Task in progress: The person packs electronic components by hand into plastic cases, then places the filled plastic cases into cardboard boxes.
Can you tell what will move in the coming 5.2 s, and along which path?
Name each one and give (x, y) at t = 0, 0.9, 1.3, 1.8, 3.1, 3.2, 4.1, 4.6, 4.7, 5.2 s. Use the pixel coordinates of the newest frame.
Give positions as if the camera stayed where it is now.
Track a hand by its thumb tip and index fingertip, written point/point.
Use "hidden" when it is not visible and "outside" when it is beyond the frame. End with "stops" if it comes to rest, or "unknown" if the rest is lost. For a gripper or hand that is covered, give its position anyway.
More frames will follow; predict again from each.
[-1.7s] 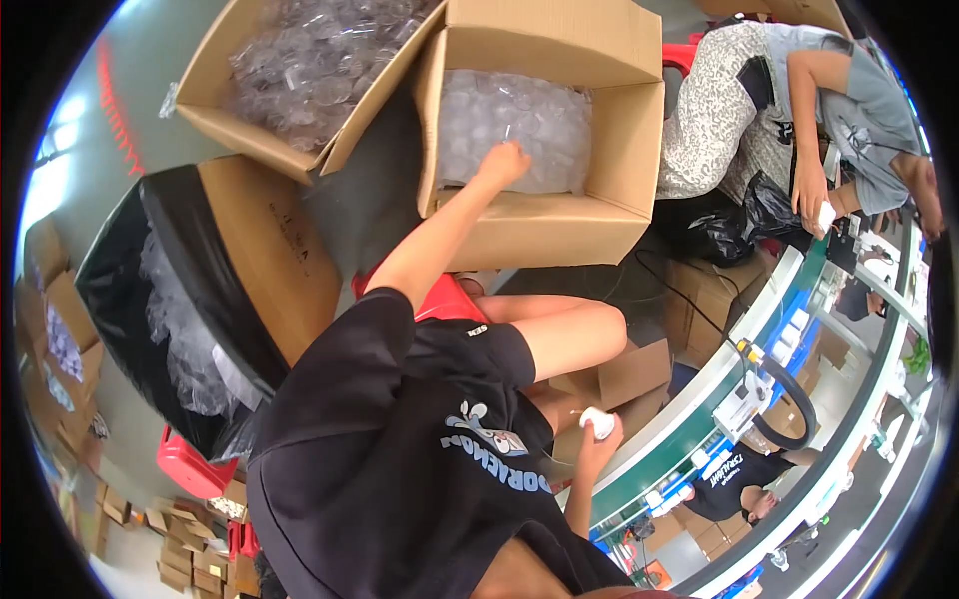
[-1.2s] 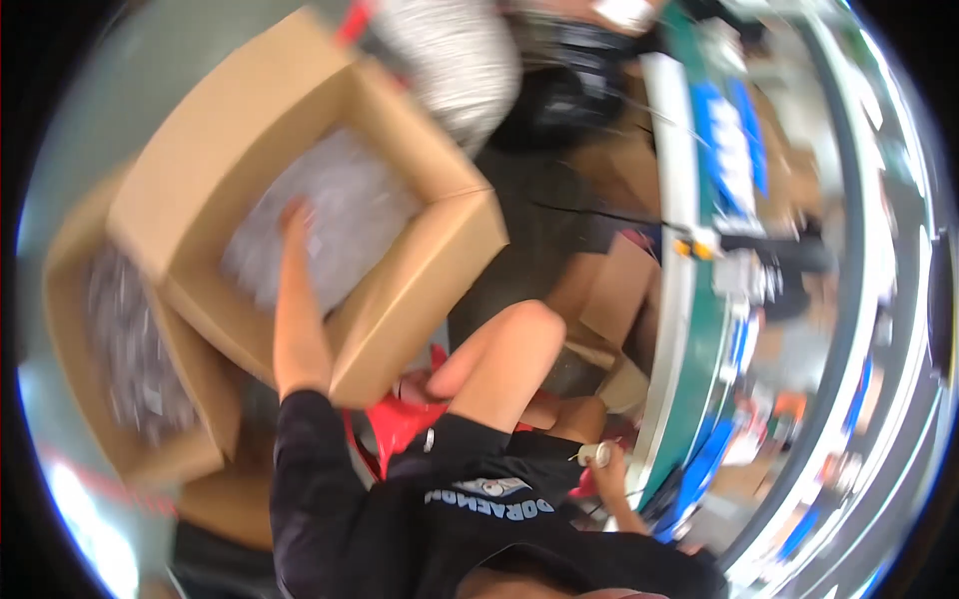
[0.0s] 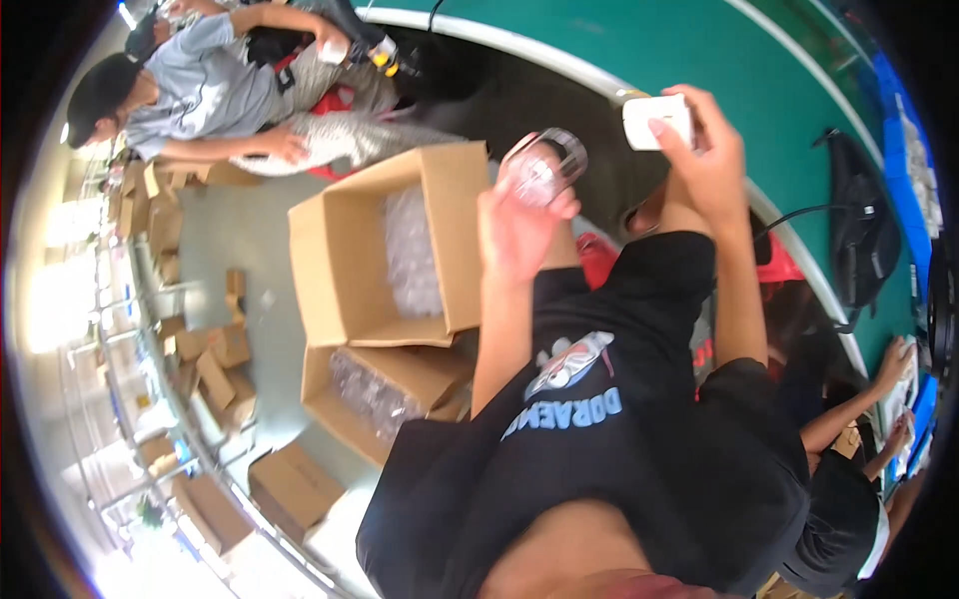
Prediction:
white cylindrical component with wire: (656, 123) (665, 188) (670, 194) (652, 213) (651, 219) (651, 219) (692, 154) outside (785, 1) (786, 1)
clear plastic case: (547, 165) (620, 199) (628, 201) (625, 218) (642, 223) (643, 223) (689, 158) outside (784, 2) (785, 1)
left hand: (497, 183)/(536, 146) (605, 176)/(634, 162) (615, 186)/(635, 172) (614, 198)/(636, 185) (622, 198)/(650, 193) (619, 198)/(649, 192) (673, 139)/(672, 122) (773, 30)/(767, 28) (785, 41)/(777, 35) outside/(775, 27)
right hand: (657, 129)/(668, 101) (668, 210)/(676, 155) (689, 215)/(687, 172) (674, 231)/(669, 184) (680, 227)/(671, 191) (682, 228)/(672, 191) (684, 181)/(710, 123) outside outside outside/(793, 9)

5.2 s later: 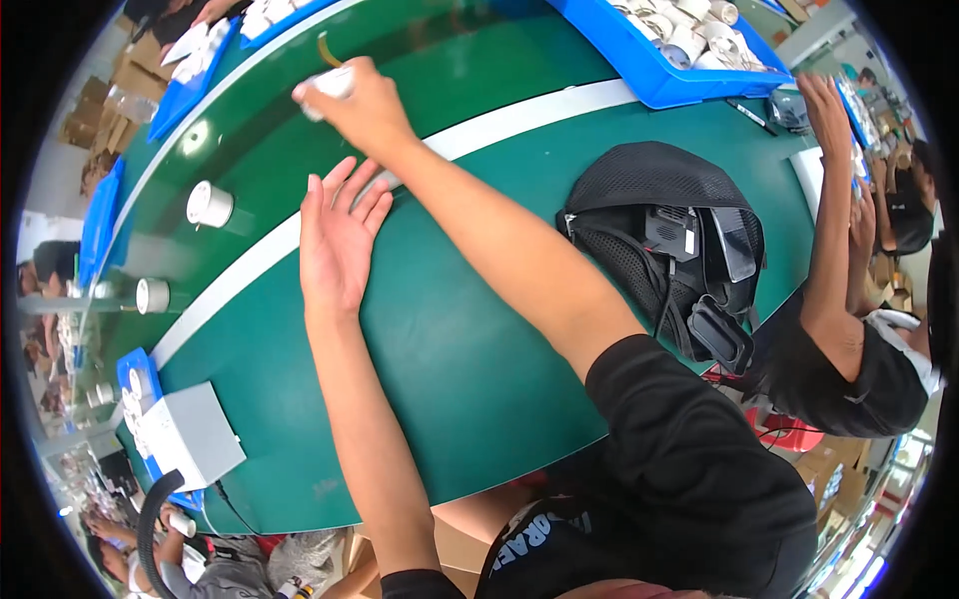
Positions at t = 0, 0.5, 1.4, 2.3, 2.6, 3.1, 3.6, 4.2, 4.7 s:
white cylindrical component with wire: (325, 91) (315, 91) (279, 123) (294, 136) (284, 128) (258, 155) stops
clear plastic case: (325, 94) (321, 95) (286, 124) (299, 139) (288, 133) (262, 158) stops
left hand: (302, 179)/(356, 158) (322, 185)/(373, 163) (410, 183)/(378, 151) (160, 310)/(140, 296) (162, 388)/(135, 369) (151, 374)/(139, 393) (148, 380)/(138, 392) (196, 392)/(188, 402) (104, 368)/(98, 398)
right hand: (302, 95)/(344, 77) (342, 91)/(374, 35) (327, 107)/(322, 54) (311, 144)/(320, 84) (282, 155)/(305, 81) (285, 157)/(308, 88) (290, 153)/(315, 89) (313, 146)/(337, 84) (282, 165)/(305, 98)

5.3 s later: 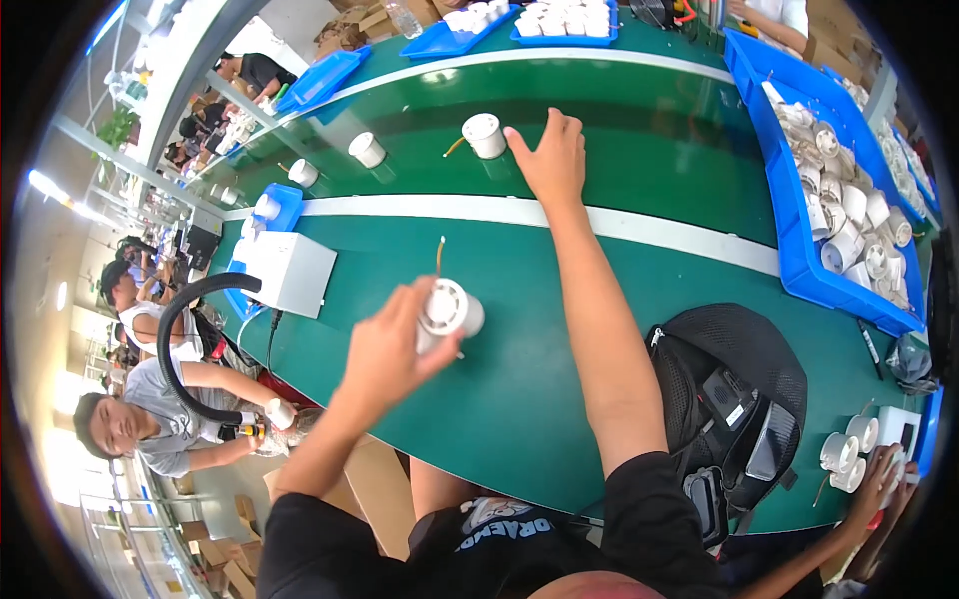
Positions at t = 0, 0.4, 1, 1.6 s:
white cylindrical component with wire: (451, 310) (485, 330) (474, 333) (371, 513)
white cylindrical component with wire: (429, 340) (451, 380) stops
left hand: (455, 334)/(437, 282) (505, 382)/(445, 310) (423, 531)/(421, 523) (383, 533)/(367, 512)
right hand: (510, 131)/(555, 110) (562, 122)/(606, 120) (456, 346)/(487, 309) (375, 506)/(377, 494)

